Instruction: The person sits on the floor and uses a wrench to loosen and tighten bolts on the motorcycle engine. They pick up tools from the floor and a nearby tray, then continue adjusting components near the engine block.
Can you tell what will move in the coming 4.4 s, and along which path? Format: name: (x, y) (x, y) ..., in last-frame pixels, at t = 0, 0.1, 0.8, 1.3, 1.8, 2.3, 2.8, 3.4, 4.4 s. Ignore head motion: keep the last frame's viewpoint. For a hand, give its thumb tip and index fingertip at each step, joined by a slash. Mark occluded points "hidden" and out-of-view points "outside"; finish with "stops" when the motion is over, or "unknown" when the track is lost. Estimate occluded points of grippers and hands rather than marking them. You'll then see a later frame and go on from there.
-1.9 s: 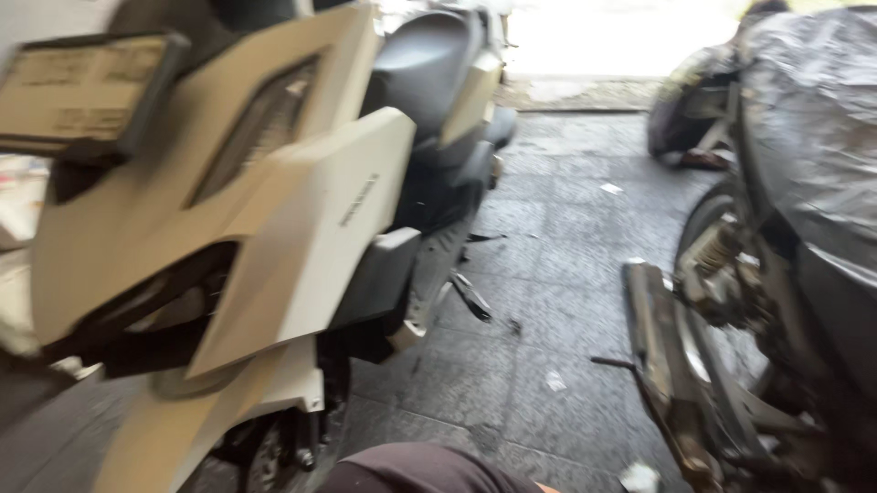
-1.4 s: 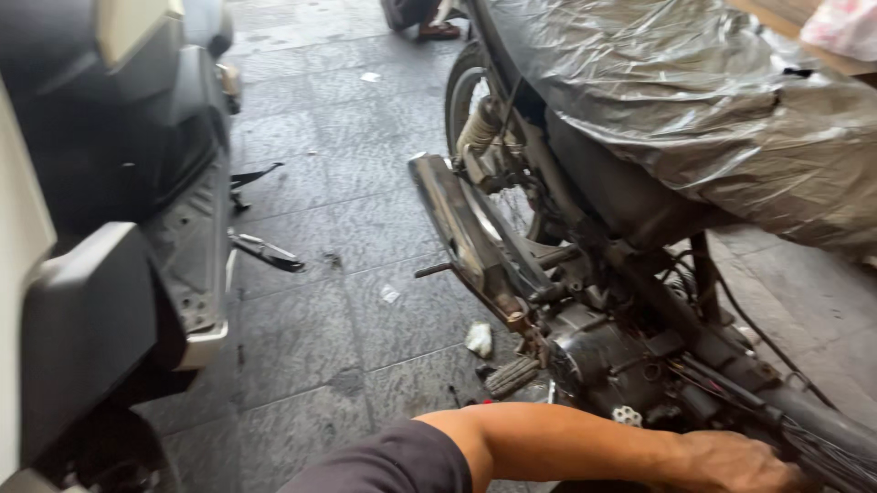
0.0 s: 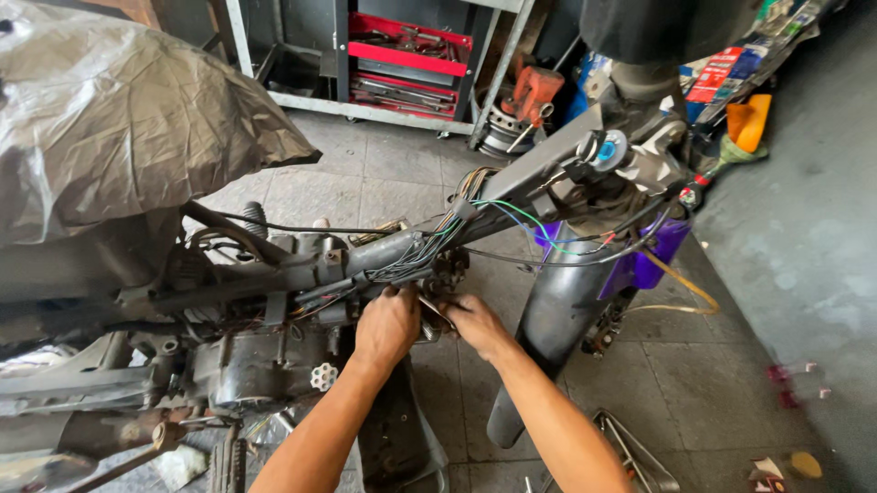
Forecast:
right hand: (437, 310)/(427, 313) (430, 313)/(420, 316) (409, 318)/(401, 301) (441, 297)/(437, 305) (396, 302)/(387, 288) (395, 285)/(389, 279) (402, 288)/(394, 287) (420, 321)/(407, 309) (406, 326)/(394, 319)

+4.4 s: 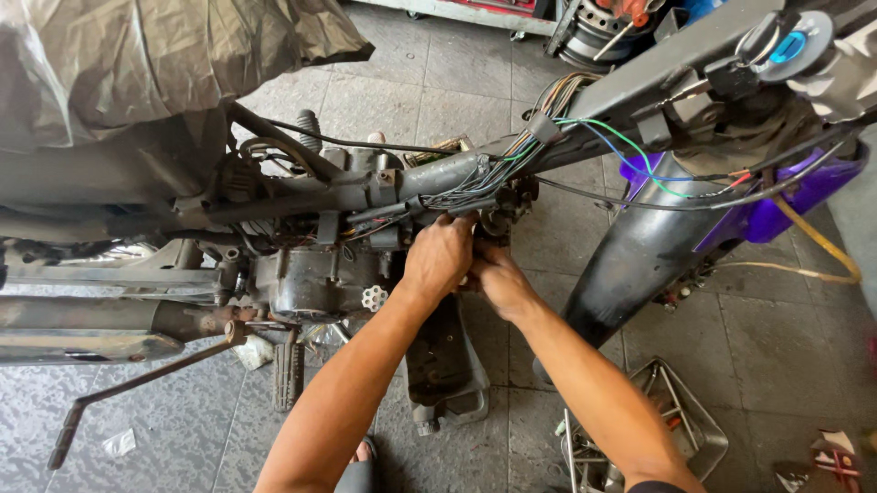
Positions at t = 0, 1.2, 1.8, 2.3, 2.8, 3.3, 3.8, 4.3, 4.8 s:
small steel wrench: hidden (479, 244) (490, 240) (494, 237) (497, 234) (500, 231) (494, 235) stops
right hand: (464, 256)/(452, 247) (479, 258)/(470, 254) (494, 243)/(486, 249) (478, 263)/(469, 262) (470, 249)/(458, 237) (511, 230)/(504, 237) (499, 244)/(489, 245) (452, 269)/(442, 255) (461, 266)/(450, 247)

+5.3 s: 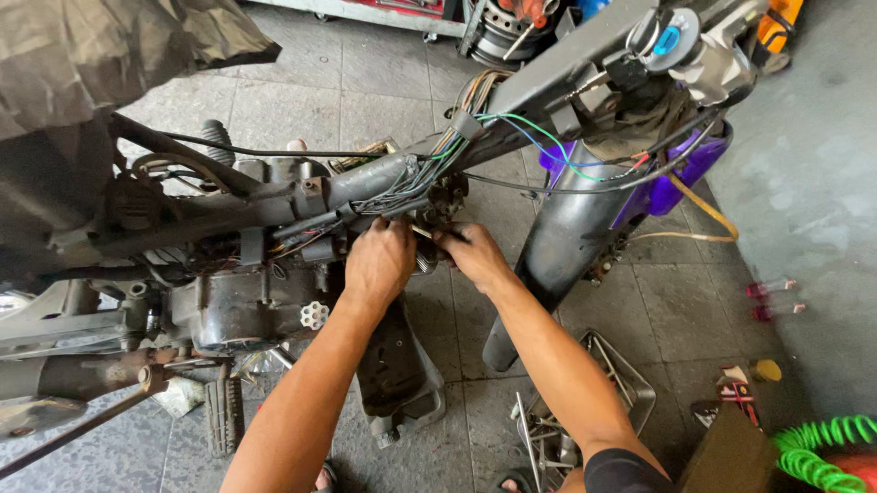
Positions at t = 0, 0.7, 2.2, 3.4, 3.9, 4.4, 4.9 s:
small steel wrench: (426, 234) (415, 271) (422, 262) hidden (442, 246) (440, 222) (432, 235)
right hand: (435, 234)/(431, 242) (409, 258)/(396, 254) (419, 250)/(405, 247) (424, 251)/(411, 246) (434, 245)/(427, 251) (448, 235)/(438, 241) (444, 240)/(438, 249)

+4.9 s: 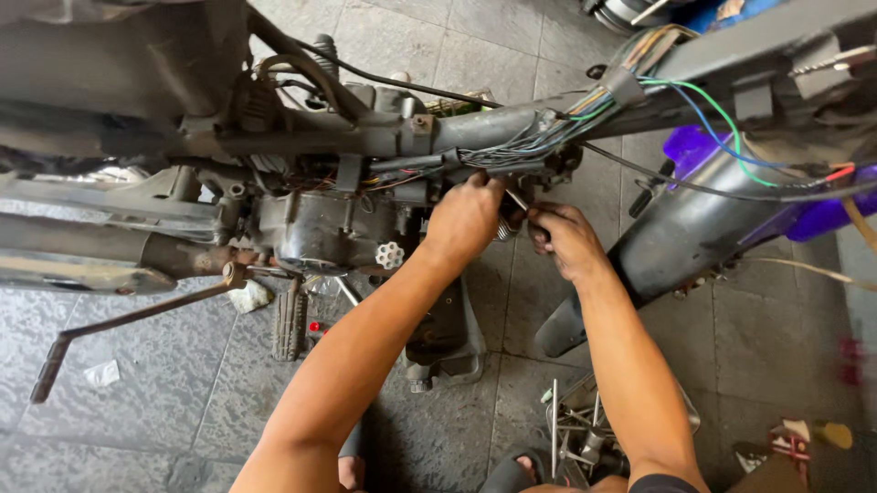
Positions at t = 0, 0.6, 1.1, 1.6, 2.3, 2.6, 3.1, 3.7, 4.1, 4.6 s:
small steel wrench: (522, 204) (517, 210) (496, 214) (498, 209) (516, 201) (507, 206) (505, 214) (504, 222) (505, 213) (506, 202)
left hand: (506, 207)/(501, 178) (483, 207)/(499, 180) (490, 217)/(495, 181) (483, 203)/(492, 182) (486, 200)/(495, 180) (488, 202)/(495, 180) (498, 197)/(490, 196) (501, 201)/(497, 192) (518, 197)/(505, 185) (295, 368)/(304, 347)
right hand: (533, 212)/(524, 220) (532, 219)/(523, 230) (490, 229)/(475, 226) (502, 219)/(489, 223) (528, 203)/(523, 212) (518, 216)/(512, 224) (484, 198)/(474, 199) (506, 190)/(496, 204) (509, 192)/(496, 194) (508, 204)/(502, 211)

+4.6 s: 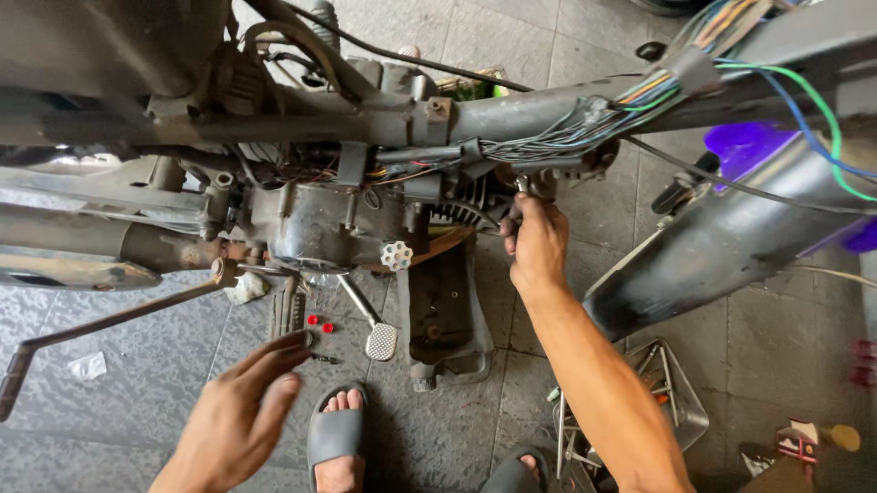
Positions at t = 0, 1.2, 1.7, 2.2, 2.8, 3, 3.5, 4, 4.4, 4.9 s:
small steel wrench: (522, 193) (547, 178) (546, 168) (546, 181) (555, 171) (571, 181) (576, 179) (580, 188) (558, 200) (575, 188)
left hand: (294, 374)/(304, 350) (525, 230)/(519, 183) (529, 179)/(535, 155) (533, 174)/(535, 179) (534, 168)/(539, 171) (540, 174)/(545, 183) (536, 177)/(537, 151) (546, 181)/(547, 172) (548, 183)/(544, 158) (540, 184)/(533, 157)
right hand: (524, 195)/(518, 203) (548, 192)/(527, 187) (544, 176)/(528, 175) (550, 185)/(528, 192) (562, 165)/(540, 192) (580, 186)/(571, 203) (576, 194)/(575, 196) (579, 194)/(580, 210) (541, 227)/(549, 214) (572, 200)/(576, 209)

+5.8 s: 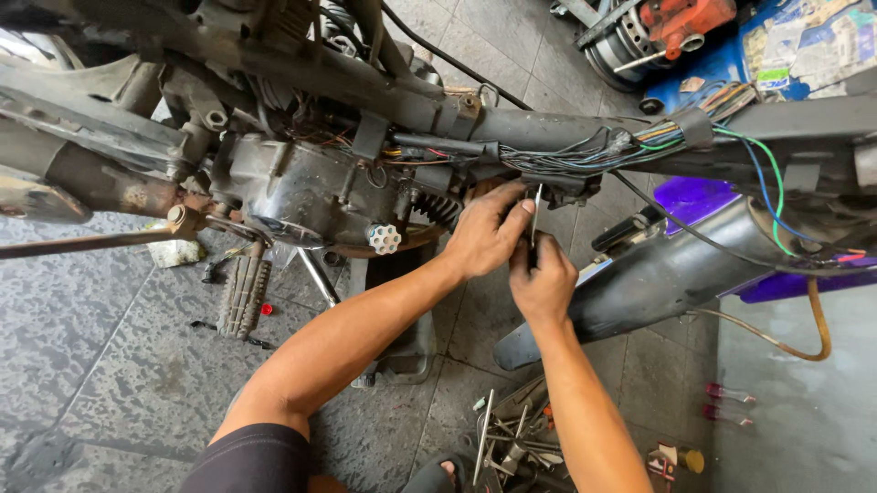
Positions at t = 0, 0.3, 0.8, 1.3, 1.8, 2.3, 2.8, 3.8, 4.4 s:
small steel wrench: (536, 216) (560, 199) (526, 246) (525, 243) (532, 219) (504, 223) (556, 191) (507, 224) (553, 198)
left hand: (530, 203)/(527, 184) (523, 192)/(518, 182) (511, 166)/(494, 168) (497, 161)/(475, 176) (499, 166)/(488, 166) (517, 169)/(513, 176) (517, 169)/(518, 180) (516, 179)/(521, 182) (519, 181)/(521, 186)
right hand: (521, 239)/(528, 238) (572, 207)/(562, 216) (537, 253)/(535, 261) (538, 250)/(534, 253) (541, 241)/(540, 234) (486, 228)/(501, 211) (573, 191)/(558, 198) (487, 239)/(499, 230) (560, 206)/(562, 218)

